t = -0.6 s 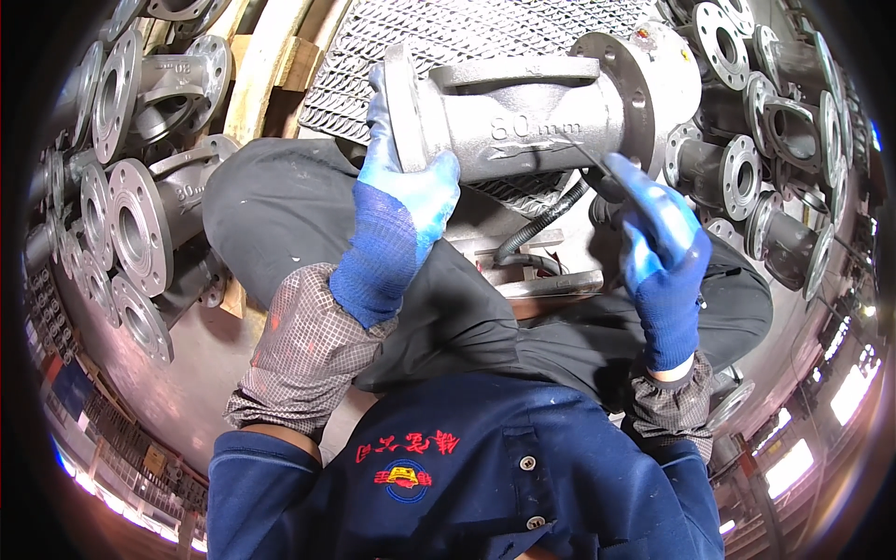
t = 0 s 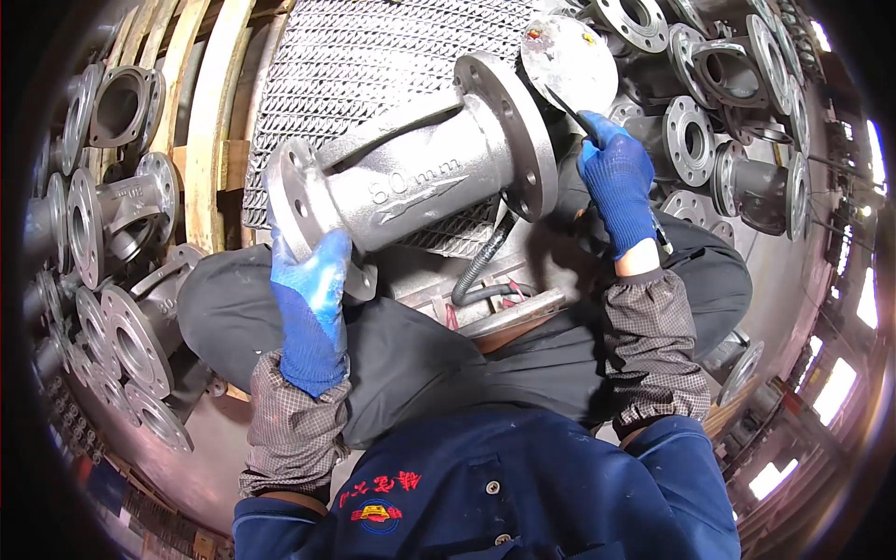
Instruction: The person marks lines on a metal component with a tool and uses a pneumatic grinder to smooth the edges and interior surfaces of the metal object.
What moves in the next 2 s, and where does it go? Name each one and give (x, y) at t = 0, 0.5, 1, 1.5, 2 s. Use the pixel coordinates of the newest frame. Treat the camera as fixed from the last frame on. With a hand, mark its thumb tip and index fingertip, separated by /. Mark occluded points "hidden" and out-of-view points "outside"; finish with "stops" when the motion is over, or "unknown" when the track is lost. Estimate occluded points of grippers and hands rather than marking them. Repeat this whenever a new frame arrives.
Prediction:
thin metal scraper tool: (574, 116) (563, 109) (560, 108) (594, 113) (467, 194)
left hand: (340, 233)/(317, 203) (336, 235)/(319, 207) (335, 238)/(314, 209) (347, 223)/(305, 174) (354, 211)/(332, 186)
right hand: (593, 139)/(584, 114) (586, 132)/(575, 108) (583, 131)/(572, 108) (634, 170)/(612, 121) (536, 222)/(482, 180)

